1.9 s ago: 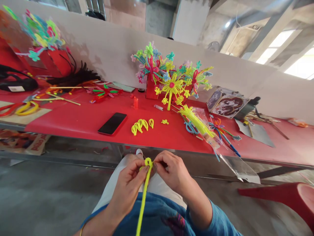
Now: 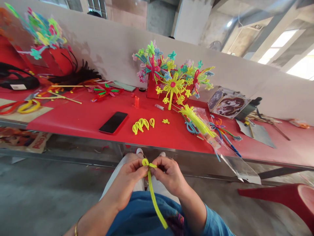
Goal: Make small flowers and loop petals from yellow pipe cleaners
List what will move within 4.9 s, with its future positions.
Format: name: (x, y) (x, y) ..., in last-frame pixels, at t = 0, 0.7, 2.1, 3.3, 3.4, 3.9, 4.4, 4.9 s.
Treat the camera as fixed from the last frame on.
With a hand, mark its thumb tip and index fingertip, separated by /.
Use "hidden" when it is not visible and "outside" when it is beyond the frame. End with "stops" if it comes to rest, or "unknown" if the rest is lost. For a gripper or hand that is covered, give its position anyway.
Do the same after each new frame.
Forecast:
yellow pipe cleaner flower: (149, 166) (147, 171) (148, 163) (148, 170) (148, 173) (148, 169) stops
left hand: (150, 165)/(150, 169) (148, 170)/(148, 174) (150, 165)/(152, 164) (153, 173)/(153, 176) (153, 174)/(153, 178) (151, 168)/(149, 171) stops
right hand: (152, 168)/(152, 170) (153, 170)/(150, 172) (155, 161)/(153, 163) (153, 168)/(150, 169) (153, 169)/(148, 171) (155, 168)/(153, 170) (155, 167)/(152, 168) (155, 169)/(154, 172)

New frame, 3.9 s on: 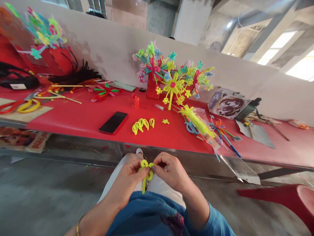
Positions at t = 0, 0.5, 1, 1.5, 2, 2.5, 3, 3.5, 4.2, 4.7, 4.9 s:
yellow pipe cleaner flower: (148, 169) (147, 167) (148, 169) (145, 163) (143, 162) (146, 164) (147, 167) stops
left hand: (151, 168)/(150, 171) (151, 168)/(151, 172) (153, 167)/(152, 170) (146, 161)/(147, 160) (144, 161)/(145, 160) (148, 162)/(149, 163) (152, 168)/(153, 166) (151, 170)/(150, 172) (151, 166)/(151, 167) (152, 167)/(152, 168) (153, 169)/(153, 170)
right hand: (155, 167)/(153, 169) (155, 166)/(152, 167) (155, 169)/(154, 171) (151, 164)/(149, 168) (155, 167)/(151, 170) (154, 164)/(152, 161) (154, 168)/(151, 170) (155, 169)/(154, 171) (155, 165)/(156, 174) (156, 166)/(154, 172) (156, 169)/(152, 172)

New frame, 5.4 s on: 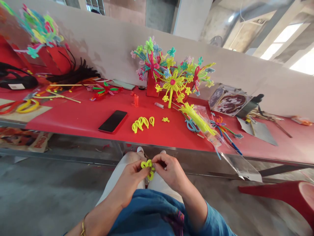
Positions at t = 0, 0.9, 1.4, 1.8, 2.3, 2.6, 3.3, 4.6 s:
yellow pipe cleaner flower: (149, 168) (147, 161) (152, 166) (150, 161) (149, 164) (148, 164) (146, 162) (150, 174)
left hand: (155, 168)/(153, 170) (149, 160)/(151, 159) (150, 164)/(152, 167) (149, 161)/(151, 163) (151, 166)/(151, 166) (150, 165)/(150, 167) (148, 163)/(150, 163) (148, 173)/(150, 175)
right hand: (156, 165)/(151, 165) (153, 163)/(152, 163) (156, 162)/(157, 168) (151, 167)/(150, 167) (154, 166)/(153, 171) (154, 167)/(152, 172) (154, 167)/(152, 171) (150, 170)/(152, 171)

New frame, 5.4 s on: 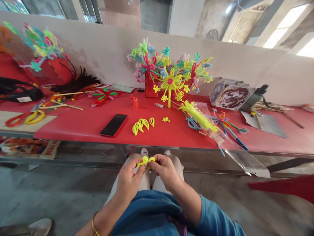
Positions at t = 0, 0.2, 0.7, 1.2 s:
yellow pipe cleaner flower: (146, 161) (147, 157) (155, 147) (151, 140)
left hand: (145, 164)/(145, 162) (149, 159)/(149, 157) (153, 146)/(154, 149) (151, 139)/(150, 142)
right hand: (148, 163)/(151, 166) (151, 158)/(151, 162) (156, 144)/(155, 144) (154, 138)/(152, 137)

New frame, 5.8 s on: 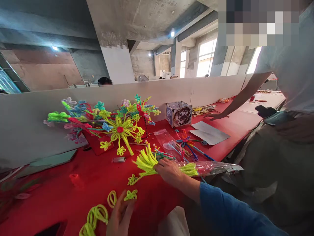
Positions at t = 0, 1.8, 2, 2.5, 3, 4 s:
long yellow pipe cleaner: hidden hidden (123, 207) (117, 222) outside outside
clear bag of yellow pipe cleaners: (179, 169) (172, 147) (172, 147) (170, 147) (166, 152) (166, 152)
right hand: (157, 170)/(155, 169) (149, 207)/(146, 211) (125, 225)/(118, 218) (178, 150)/(178, 150) outside outside

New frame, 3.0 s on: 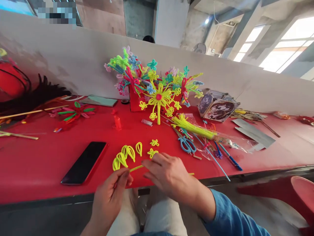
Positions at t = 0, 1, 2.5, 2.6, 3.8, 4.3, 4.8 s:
long yellow pipe cleaner: (140, 167) (147, 180) (145, 191) (146, 186) (142, 194) (144, 194) (139, 194)
left hand: (128, 174)/(131, 174) (134, 182)/(137, 181) (146, 188)/(147, 191) (146, 187)/(147, 190) (141, 181)/(142, 183) (139, 181)/(139, 182) (141, 183)/(144, 183)
right hand: (148, 173)/(147, 169) (154, 181)/(150, 183) (153, 183)/(149, 185) (152, 183)/(149, 185) (142, 183)/(142, 188) (139, 188)/(143, 192) (143, 185)/(142, 187)

